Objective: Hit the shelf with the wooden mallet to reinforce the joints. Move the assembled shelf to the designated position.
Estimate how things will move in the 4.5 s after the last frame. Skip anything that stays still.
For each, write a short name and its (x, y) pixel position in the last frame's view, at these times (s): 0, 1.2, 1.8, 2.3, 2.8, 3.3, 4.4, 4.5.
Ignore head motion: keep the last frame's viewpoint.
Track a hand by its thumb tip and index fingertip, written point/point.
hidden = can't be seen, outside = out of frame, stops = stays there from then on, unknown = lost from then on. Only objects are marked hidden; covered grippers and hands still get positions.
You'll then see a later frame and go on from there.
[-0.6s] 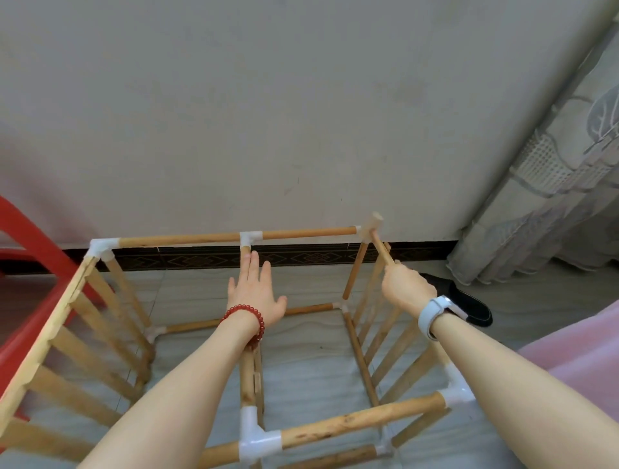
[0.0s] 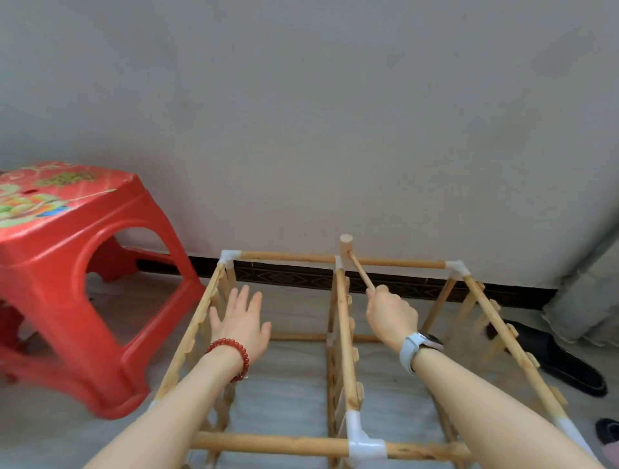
wooden mallet: (359, 268) (90, 187) (14, 199) (21, 203) stops
slatted wooden shelf: (343, 363) (343, 363) (343, 363) (343, 363) (330, 355) (317, 294) (393, 335) (383, 343)
left hand: (267, 315)/(258, 284) (12, 231)/(20, 224) (7, 243)/(12, 228) (187, 244)/(193, 227) (424, 332)/(425, 316) (404, 190)/(393, 178) (283, 306)/(236, 272) (285, 308)/(225, 279)
right hand: (370, 287)/(375, 300) (116, 198)/(121, 211) (34, 213)/(43, 199) (265, 258)/(254, 260) (515, 366)/(518, 361) (476, 240)/(475, 218) (599, 313)/(549, 282) (581, 278)/(566, 248)

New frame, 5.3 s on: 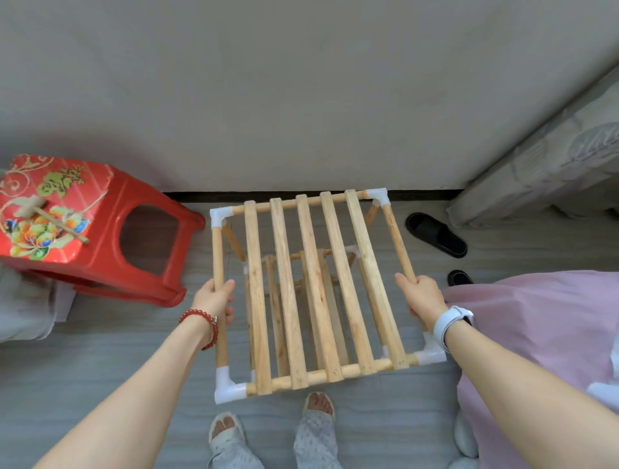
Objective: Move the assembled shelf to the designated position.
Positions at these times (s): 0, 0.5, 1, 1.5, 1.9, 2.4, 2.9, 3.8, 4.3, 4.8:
slatted wooden shelf: (314, 295) (319, 335) outside outside hidden hidden hidden hidden hidden hidden
left hand: (234, 279)/(232, 286) (250, 325)/(209, 301) outside/(319, 435) unknown
right hand: (397, 273)/(403, 289) (407, 358)/(446, 360) outside unknown

